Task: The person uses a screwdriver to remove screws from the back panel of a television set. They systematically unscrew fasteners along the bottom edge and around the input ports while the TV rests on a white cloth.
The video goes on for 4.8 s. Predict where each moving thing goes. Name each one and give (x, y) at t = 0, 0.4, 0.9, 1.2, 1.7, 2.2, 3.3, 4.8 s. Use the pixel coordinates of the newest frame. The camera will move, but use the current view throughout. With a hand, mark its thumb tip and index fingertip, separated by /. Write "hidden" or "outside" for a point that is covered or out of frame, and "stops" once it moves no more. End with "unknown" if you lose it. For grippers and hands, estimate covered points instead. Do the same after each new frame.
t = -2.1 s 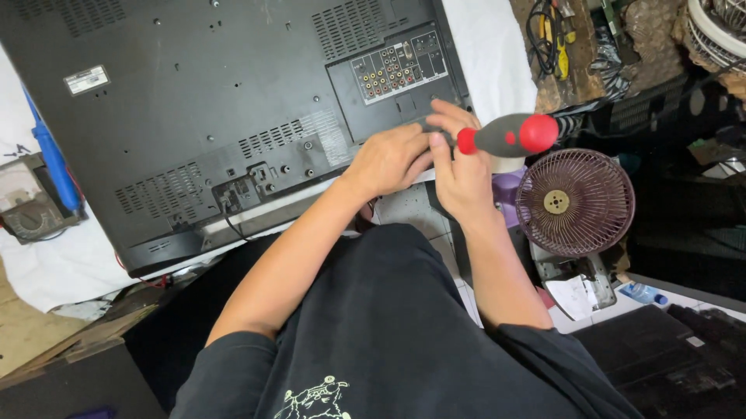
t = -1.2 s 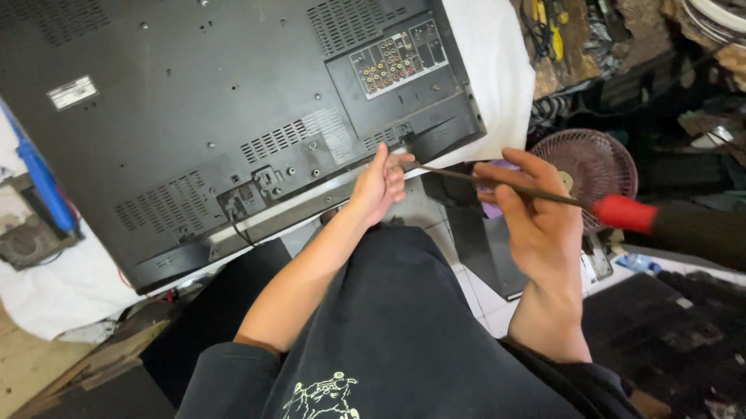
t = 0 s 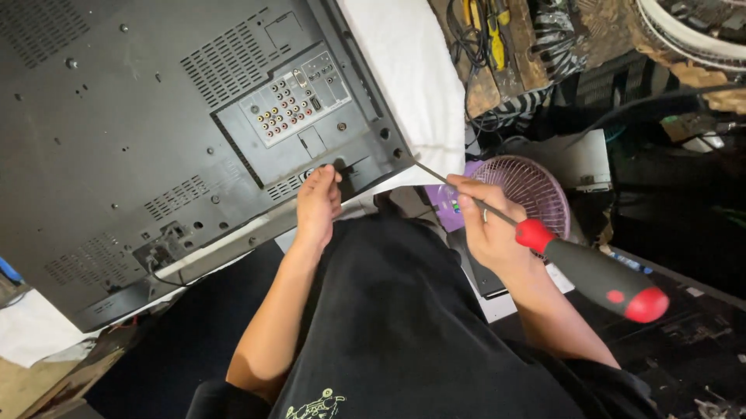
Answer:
long screwdriver with red and grey handle: (530, 234) (496, 237) (459, 190) (449, 226) (463, 215) (428, 190) (414, 203) (454, 166)
left hand: (329, 167)/(338, 180) (365, 148)/(368, 150) (421, 171)/(418, 166) (419, 183)/(416, 178) (428, 187)/(426, 173) (420, 170)/(415, 165) (413, 188)/(415, 165) (411, 182)/(411, 172)
right hand: (463, 192)/(459, 188) (446, 203)/(435, 193) (421, 229)/(456, 141) (549, 415)/(472, 331) (567, 354)/(489, 281) (503, 284)/(446, 208) (466, 314)/(422, 216) (414, 180)/(408, 161)

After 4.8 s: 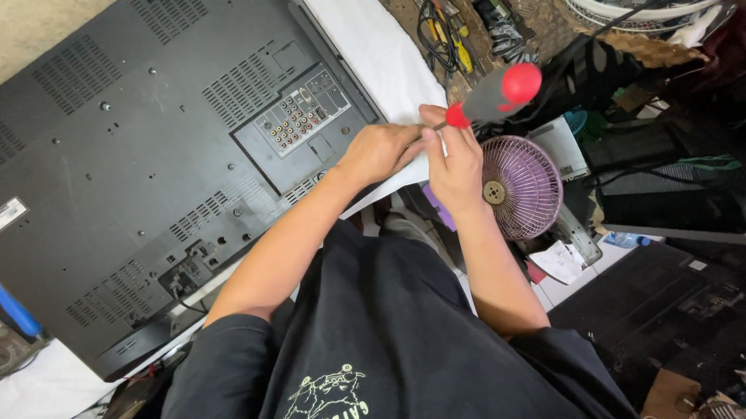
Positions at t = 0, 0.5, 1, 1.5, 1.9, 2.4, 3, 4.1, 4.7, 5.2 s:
long screwdriver with red and grey handle: (458, 115) (448, 128) (497, 139) (548, 150) (528, 153) (520, 157) (517, 159) (525, 164) (519, 164) (514, 163)
left hand: (423, 143)/(420, 138) (420, 141)/(406, 142) (352, 124)/(369, 152) (371, 119)/(378, 133) (369, 114)/(377, 128) (368, 119)/(377, 132) (370, 122)/(377, 135) (369, 125)/(376, 136) stops
right hand: (428, 129)/(420, 113) (414, 136)/(409, 130) (442, 142)/(454, 96) (463, 138)/(481, 96) (456, 141)/(471, 103) (451, 145)/(462, 108) (450, 147)/(459, 110) stops

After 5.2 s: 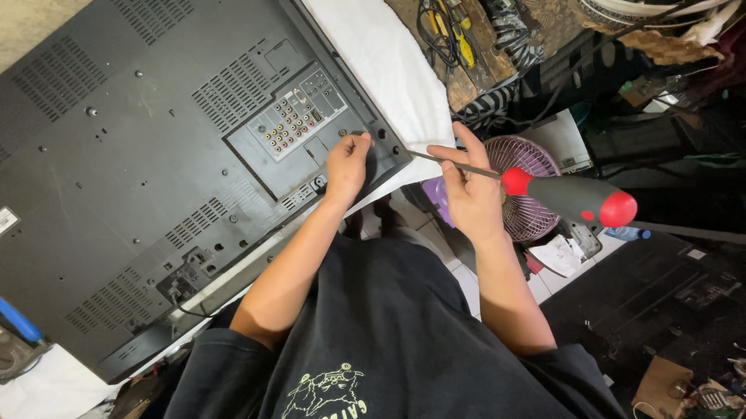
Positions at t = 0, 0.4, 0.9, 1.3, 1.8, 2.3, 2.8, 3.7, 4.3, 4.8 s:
long screwdriver with red and grey handle: (514, 180) (513, 179) (524, 189) (506, 169) (505, 152) (439, 111) (450, 89) (442, 109) (425, 142) (441, 151)
left hand: (364, 134)/(372, 146) (366, 136)/(372, 147) (366, 137)/(374, 147) (348, 132)/(355, 145) (341, 111)/(349, 123) (435, 111)/(433, 107) (379, 128)/(369, 101) (420, 138)/(423, 114) (407, 144)/(395, 145) (414, 148)/(397, 152)
right hand: (450, 164)/(458, 128) (450, 165)/(457, 129) (455, 167)/(464, 131) (439, 148)/(445, 113) (435, 133)/(435, 102) (432, 115)/(436, 104) (521, 112)/(481, 114) (515, 95)/(496, 74) (481, 161)/(426, 121) (532, 115)/(424, 160)

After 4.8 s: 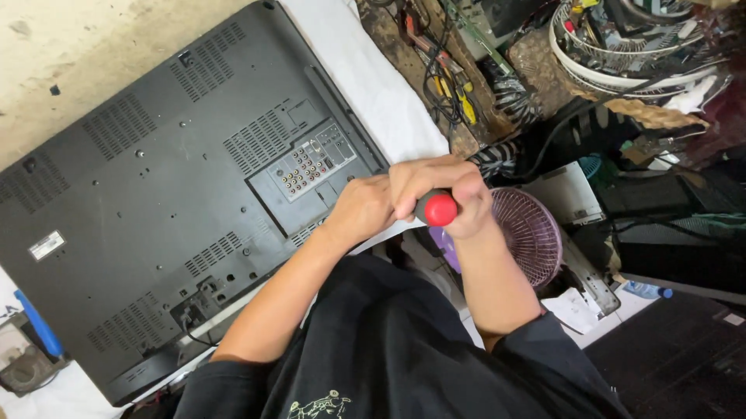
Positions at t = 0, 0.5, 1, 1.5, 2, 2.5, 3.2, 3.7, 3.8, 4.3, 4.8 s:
long screwdriver with red and grey handle: (424, 205) (410, 187) (416, 163) (414, 164) (422, 160) (484, 157) (479, 169) (532, 182) (556, 163) (358, 80) (355, 89)
left hand: (407, 200)/(392, 203) (403, 192)/(389, 200) (404, 178)/(404, 174) (402, 170)/(391, 173) (407, 179)/(394, 169) (352, 171)/(361, 171) (351, 173)/(359, 177) (361, 169)/(375, 180) (367, 169)/(379, 179) (308, 194)/(322, 206) (290, 201)/(304, 215)
right hand: (480, 183)/(401, 214) (499, 171)/(408, 133) (409, 164)/(391, 157) (389, 171)/(391, 162) (393, 166)/(393, 158) (440, 165)/(434, 157) (436, 171)/(431, 163) (462, 172)/(454, 162) (483, 158)/(472, 148) (384, 92)/(388, 95) (420, 25)/(421, 29)

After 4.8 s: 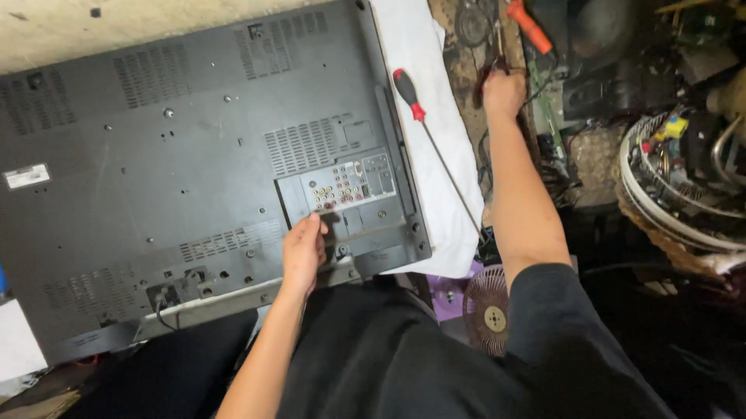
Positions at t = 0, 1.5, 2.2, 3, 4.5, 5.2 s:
dark pliers with red handles: (500, 66) (438, 232) (421, 233) (427, 232) (437, 231) (441, 237)
left hand: (314, 215)/(324, 233) (350, 207)/(356, 224) (354, 208)/(361, 224) stops
right hand: (501, 73)/(499, 75) (452, 235)/(458, 230) (439, 236)/(442, 229) (442, 241)/(448, 230) (458, 236)/(457, 237) (458, 250)/(459, 247)

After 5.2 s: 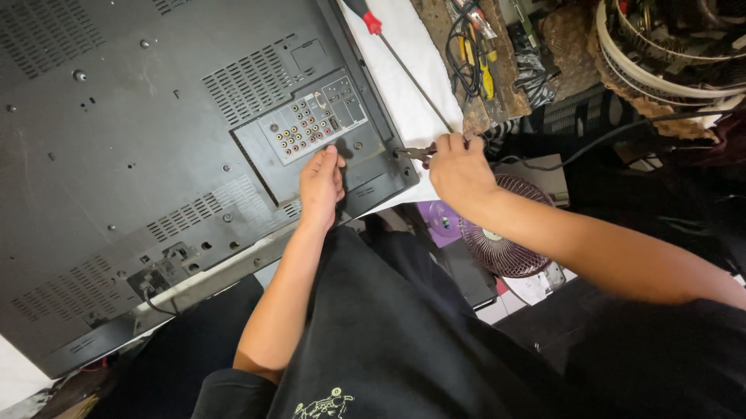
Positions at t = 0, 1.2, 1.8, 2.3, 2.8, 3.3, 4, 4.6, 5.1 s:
dark pliers with red handles: (425, 152) (418, 154) (430, 158) (436, 169) (450, 175) (435, 173) stops
left hand: (332, 148)/(342, 164) (334, 147)/(345, 163) (338, 147)/(349, 164) (360, 137)/(368, 153) (355, 130)/(362, 147) (342, 127)/(354, 153) stops
right hand: (445, 165)/(445, 162) (431, 163)/(435, 159) (449, 162)/(452, 168) (442, 186)/(453, 186) (469, 190)/(470, 192) (449, 185)/(451, 179) (454, 182)/(457, 181) stops

